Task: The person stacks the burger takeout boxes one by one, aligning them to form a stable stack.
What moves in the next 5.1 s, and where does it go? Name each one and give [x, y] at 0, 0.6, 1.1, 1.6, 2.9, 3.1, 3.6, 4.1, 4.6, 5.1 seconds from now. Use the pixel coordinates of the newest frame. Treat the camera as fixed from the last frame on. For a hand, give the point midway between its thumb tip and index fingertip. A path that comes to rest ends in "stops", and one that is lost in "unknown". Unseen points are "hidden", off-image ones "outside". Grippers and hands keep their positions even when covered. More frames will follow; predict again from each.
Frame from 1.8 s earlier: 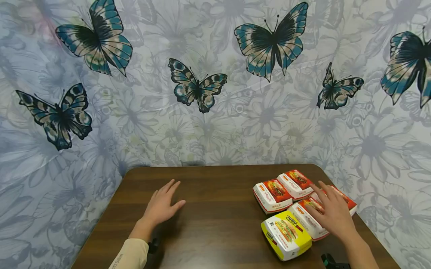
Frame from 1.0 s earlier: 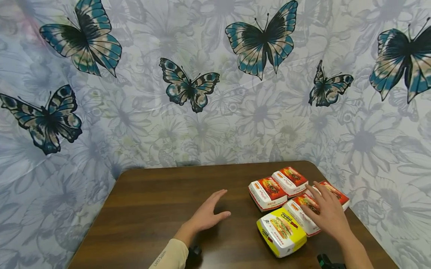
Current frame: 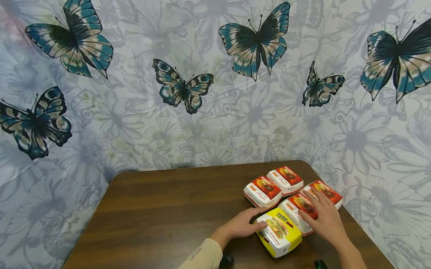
yellow burger box: [279, 232] [281, 236] [281, 236] [277, 236] [232, 229] [226, 228] [217, 224] [212, 220] [216, 213] [215, 209]
red and white burger box: [298, 213] [298, 213] [298, 213] [298, 213] [300, 215] [299, 214] [298, 214] [296, 215] [294, 218] [291, 220]
left hand: [268, 218] [273, 223] [274, 230] [270, 230] [226, 227] [220, 226] [211, 224] [206, 221] [209, 214] [209, 209]
right hand: [302, 203] [303, 205] [303, 205] [301, 205] [312, 216] [311, 216] [309, 215] [308, 217] [305, 219] [302, 222]

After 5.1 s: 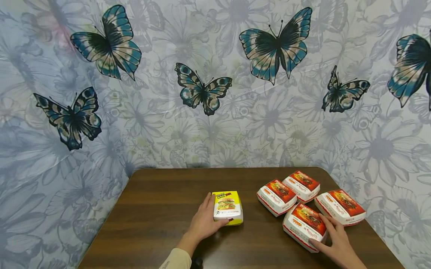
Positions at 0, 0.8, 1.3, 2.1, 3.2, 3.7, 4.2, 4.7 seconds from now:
yellow burger box: [228, 208] [227, 207] [228, 208] [229, 210] [230, 210] [230, 212] [233, 218] [233, 221]
red and white burger box: [305, 226] [305, 227] [305, 227] [306, 217] [265, 192] [249, 191] [238, 194] [234, 198]
right hand: [316, 229] [317, 230] [316, 230] [316, 219] [275, 190] [257, 190] [246, 192] [242, 194]

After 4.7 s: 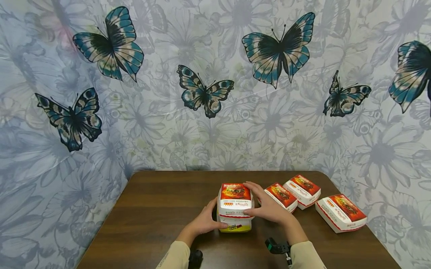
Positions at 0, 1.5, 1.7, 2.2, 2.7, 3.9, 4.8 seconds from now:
left hand: [224, 211] [226, 196] [227, 197] unknown

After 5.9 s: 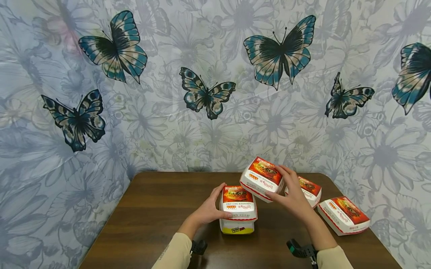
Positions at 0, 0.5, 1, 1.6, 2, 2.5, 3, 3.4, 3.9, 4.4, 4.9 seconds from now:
red and white burger box: [262, 179] [245, 186] [241, 189] stops
right hand: [271, 180] [255, 185] [250, 188] [249, 187] [249, 186] [248, 185] [255, 181] [268, 184] [289, 181] [309, 183] [310, 190]

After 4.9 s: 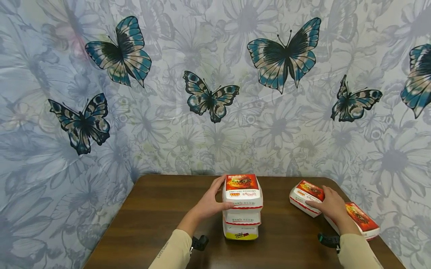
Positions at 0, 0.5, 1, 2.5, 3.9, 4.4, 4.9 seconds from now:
red and white burger box: [308, 198] [307, 198] [306, 198] [299, 194] [273, 166] [261, 170] [251, 175]
right hand: [316, 195] [315, 198] [315, 199] [307, 191] [282, 164] [270, 167] [259, 171]

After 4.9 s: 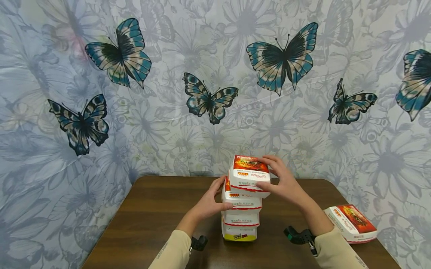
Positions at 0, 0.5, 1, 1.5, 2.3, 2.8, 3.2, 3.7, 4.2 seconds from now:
left hand: [230, 190] [231, 189] [231, 190] [231, 190] [225, 178] [231, 176] stops
right hand: [258, 172] [254, 172] [252, 173] [252, 173] [253, 174] [252, 174] [252, 174] [257, 173] [276, 168]

